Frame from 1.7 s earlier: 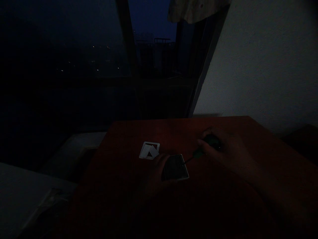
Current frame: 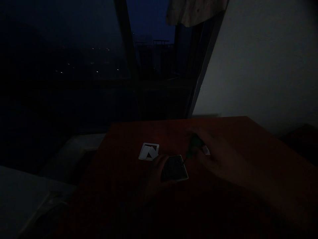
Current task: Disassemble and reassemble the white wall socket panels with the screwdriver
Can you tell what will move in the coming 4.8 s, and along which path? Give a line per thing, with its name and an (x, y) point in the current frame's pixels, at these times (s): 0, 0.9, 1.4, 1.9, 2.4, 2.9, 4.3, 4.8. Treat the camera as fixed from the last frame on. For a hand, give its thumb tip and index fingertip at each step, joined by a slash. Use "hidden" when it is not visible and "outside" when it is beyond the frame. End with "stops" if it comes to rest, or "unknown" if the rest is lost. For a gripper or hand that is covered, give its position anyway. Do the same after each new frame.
right hand: (193, 148)/(186, 132) (192, 145)/(189, 131) (194, 144)/(190, 126) (194, 145)/(187, 127) (191, 143)/(188, 128) (192, 144)/(189, 124) (192, 147)/(187, 129) (188, 145)/(188, 126)

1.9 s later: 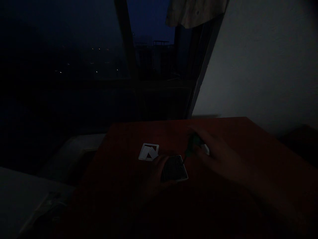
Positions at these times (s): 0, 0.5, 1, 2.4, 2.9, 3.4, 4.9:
right hand: (194, 145)/(188, 128) (192, 144)/(188, 128) (192, 144)/(189, 125) (193, 147)/(188, 130) (189, 146)/(188, 126) (190, 141)/(190, 127) (184, 146)/(193, 137)

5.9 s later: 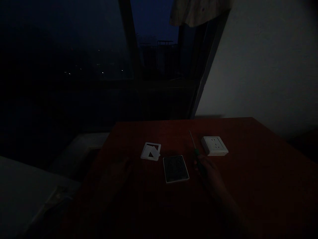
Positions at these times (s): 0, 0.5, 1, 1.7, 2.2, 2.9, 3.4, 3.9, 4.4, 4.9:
green-handled screwdriver: (197, 155) (197, 155) (195, 154) (195, 154) (195, 154) (195, 154) (193, 151) (190, 151) (184, 150) (182, 151)
left hand: (134, 166)/(134, 165) (148, 168)/(150, 166) (164, 166)/(167, 165) (165, 167)/(169, 167) (165, 167)/(169, 167) (164, 167)/(167, 166) (171, 183)/(167, 157) (173, 186)/(168, 157) stops
right hand: (199, 156)/(197, 161) (197, 157)/(195, 160) (196, 157)/(193, 157) (196, 157)/(193, 158) (196, 157)/(193, 159) (196, 157)/(193, 159) (199, 164)/(196, 150) (193, 143)/(193, 138) (184, 144)/(184, 140) (177, 149)/(179, 141)

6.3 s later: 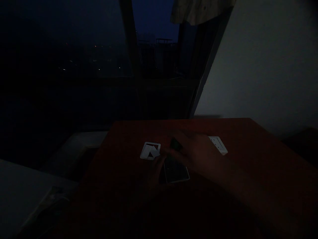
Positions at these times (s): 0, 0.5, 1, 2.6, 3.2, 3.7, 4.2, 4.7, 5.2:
right hand: (170, 150)/(167, 135) (169, 146)/(169, 133) (167, 149)/(168, 136) (173, 149)/(166, 131) (166, 149)/(162, 130) (170, 147)/(163, 126) (173, 152)/(160, 133) stops

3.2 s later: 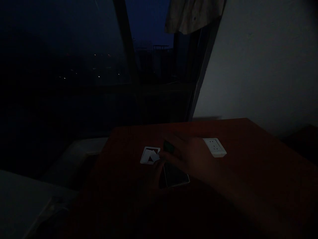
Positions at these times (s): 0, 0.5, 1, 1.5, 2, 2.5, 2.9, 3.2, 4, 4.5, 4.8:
left hand: (170, 176)/(169, 168) (170, 176)/(169, 168) (174, 188)/(167, 160) stops
right hand: (164, 153)/(160, 135) (168, 151)/(161, 130) (171, 156)/(158, 138) (173, 155)/(160, 137) (170, 154)/(158, 137) (172, 157)/(157, 136) (163, 156)/(167, 146) (172, 156)/(160, 140) (163, 153)/(168, 145) (162, 153)/(174, 145) (166, 157)/(162, 146)

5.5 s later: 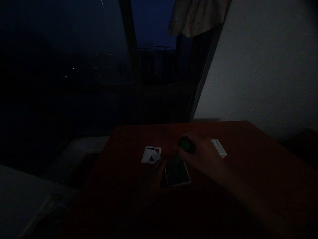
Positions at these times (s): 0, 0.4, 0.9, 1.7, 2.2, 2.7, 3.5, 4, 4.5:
green-handled screwdriver: (183, 149) (193, 157) (192, 156) (193, 157) (191, 159) (191, 160) (181, 160) stops
white rectangular switch rocker: (149, 155) (149, 155) (152, 154) (161, 160) (177, 171) (175, 170) stops
left hand: (173, 188)/(168, 160) (174, 190)/(167, 160) (147, 161)/(152, 147) (161, 169)/(162, 152) (174, 181)/(176, 161) (167, 169)/(166, 158) stops
right hand: (177, 146)/(179, 143) (198, 154)/(194, 153) (192, 157)/(188, 159) (189, 160)/(188, 163) (186, 161)/(187, 166) (183, 162)/(184, 162) (174, 166)/(177, 161) (173, 163)/(177, 159) (174, 162)/(179, 164)

